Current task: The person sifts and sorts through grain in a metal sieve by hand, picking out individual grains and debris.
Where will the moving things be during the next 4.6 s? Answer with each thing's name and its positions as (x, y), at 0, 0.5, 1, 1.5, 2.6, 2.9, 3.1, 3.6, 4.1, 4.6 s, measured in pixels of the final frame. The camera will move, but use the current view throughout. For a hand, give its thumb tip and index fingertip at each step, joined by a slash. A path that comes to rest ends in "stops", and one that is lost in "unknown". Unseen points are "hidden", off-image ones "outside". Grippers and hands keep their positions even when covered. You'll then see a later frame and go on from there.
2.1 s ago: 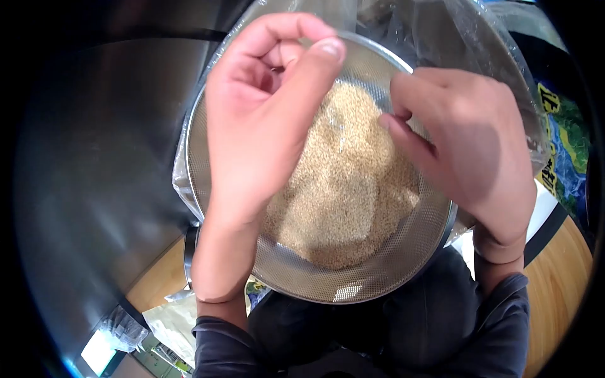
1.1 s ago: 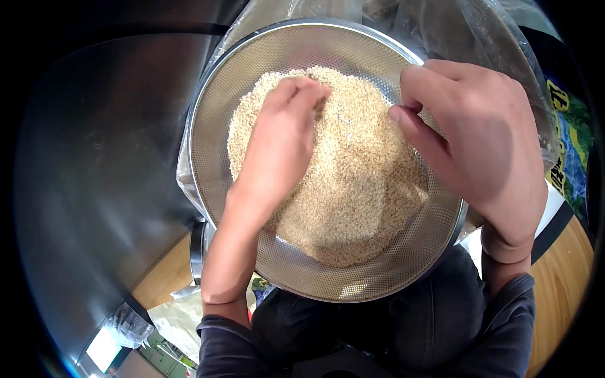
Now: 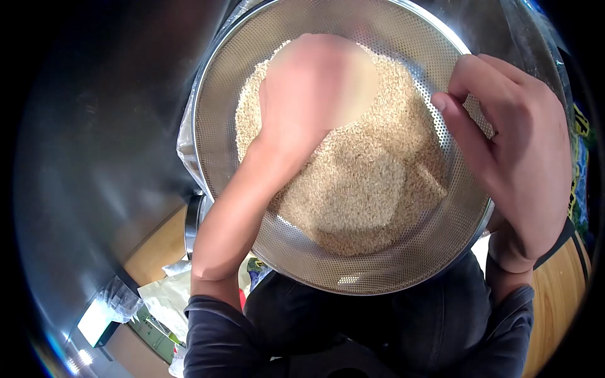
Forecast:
left hand: (345, 66)/(342, 59) (342, 65)/(341, 60) (343, 67)/(341, 64) (339, 64)/(335, 59) (346, 73)/(342, 67) (346, 70)/(340, 66) (346, 69)/(340, 64) (349, 68)/(342, 65) (389, 117)/(411, 97) (337, 46)/(348, 44)
right hand: (448, 96)/(474, 103) (445, 97)/(470, 108) (447, 95)/(471, 102) (447, 95)/(472, 102) (448, 96)/(470, 99) (448, 94)/(470, 97) (450, 94)/(469, 98) (452, 93)/(467, 94) (432, 148)/(415, 111) (505, 66)/(495, 39)

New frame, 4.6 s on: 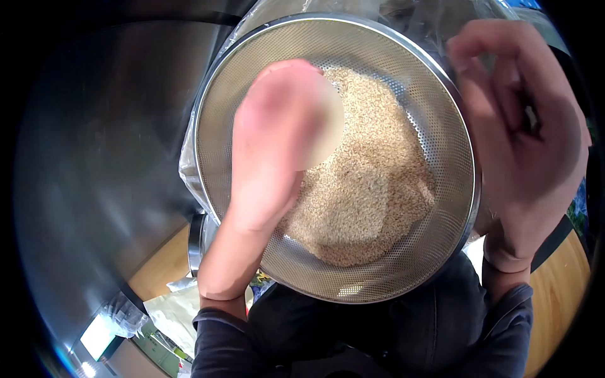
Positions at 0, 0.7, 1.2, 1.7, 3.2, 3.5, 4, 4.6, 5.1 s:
left hand: (314, 78)/(325, 74) (329, 89)/(327, 81) (339, 96)/(337, 88) (339, 96)/(337, 87) (334, 91)/(334, 86) (338, 93)/(335, 90) (342, 92)/(336, 87) (373, 141)/(378, 124) (369, 149)/(375, 107)
right hand: (471, 77)/(458, 53) (420, 96)/(408, 93) (423, 96)/(412, 88) (420, 99)/(406, 89) (411, 105)/(403, 96) (412, 107)/(402, 94) (416, 107)/(408, 98) (417, 92)/(410, 79) (452, 51)/(455, 42)

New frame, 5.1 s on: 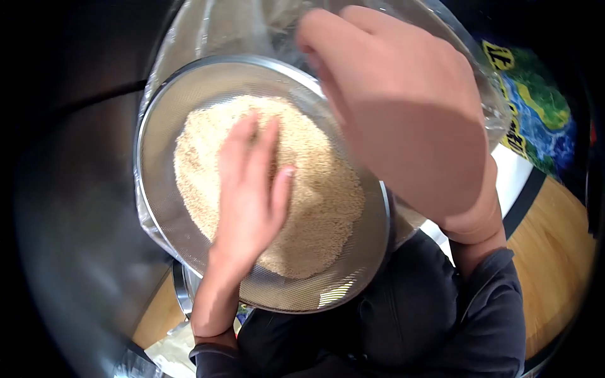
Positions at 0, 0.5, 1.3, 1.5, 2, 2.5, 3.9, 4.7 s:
round perforated metal sieve with grain: (264, 183) (256, 191) (249, 175) (245, 173) (224, 212) (233, 220) (244, 195) (256, 191)
left hand: (282, 168)/(274, 129) (299, 269)/(300, 237) (191, 251)/(168, 231) (173, 255)/(152, 240) (152, 292)/(146, 285) (156, 299)/(148, 291) (172, 270)/(167, 257) (228, 308)/(224, 289)
right hand: (288, 61)/(288, 50) (274, 98)/(282, 70) (303, 119)/(305, 97) (297, 103)/(298, 93) (253, 167)/(264, 141) (304, 116)/(324, 85) (288, 125)/(288, 97) (280, 214)/(269, 217)

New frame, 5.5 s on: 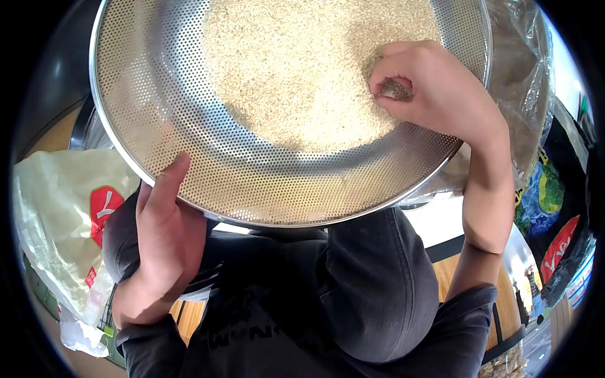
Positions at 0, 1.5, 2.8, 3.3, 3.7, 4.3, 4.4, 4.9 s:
round perforated metal sieve with grain: (291, 66) (280, 73) (305, 44) (305, 48) (298, 57) (297, 66) (296, 67) (292, 74)
left hand: (175, 155)/(189, 133) (190, 150)/(200, 131) (187, 154)/(186, 127) (186, 151)/(188, 129) (191, 152)/(190, 128) (189, 147)/(193, 131) (189, 146)/(195, 129) (191, 153)/(191, 128)
right hand: (388, 92)/(385, 86) (370, 93)/(376, 89) (516, 63)/(516, 59) (525, 62)/(518, 54) (488, 50)/(485, 41) (400, 127)/(400, 119) (386, 133)/(397, 134) (373, 129)/(391, 132)

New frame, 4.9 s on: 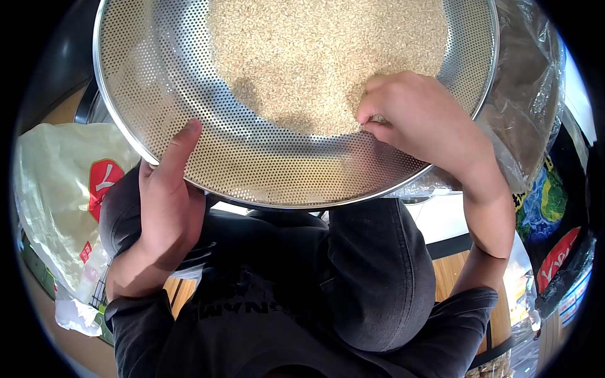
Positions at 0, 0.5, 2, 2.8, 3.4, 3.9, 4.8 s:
round perforated metal sieve with grain: (296, 55) (295, 55) (293, 20) (290, 22) (288, 21) (293, 20) (294, 22)
left hand: (189, 127)/(193, 104) (189, 121)/(197, 105) (194, 130)/(194, 109) (196, 134)/(195, 115) stops
right hand: (376, 115)/(394, 120) (374, 117)/(384, 121) outside outside outside unknown

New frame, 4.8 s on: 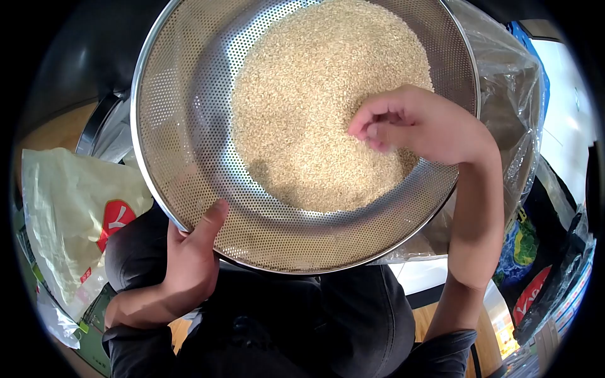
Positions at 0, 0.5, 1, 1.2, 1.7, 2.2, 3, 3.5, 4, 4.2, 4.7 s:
round perforated metal sieve with grain: (306, 112) (306, 112) (305, 112) (306, 112) (305, 110) (317, 106) (301, 111) (301, 111) (297, 112) stops
right hand: (367, 128)/(354, 132) (364, 54)/(367, 46) (364, 56)/(368, 46) (367, 55)/(369, 47) (396, 40)/(390, 44) (496, 45)/(482, 34) (434, 14)/outside outside (299, 92)/(275, 94) (311, 195)/(296, 200) (350, 123)/(342, 111)

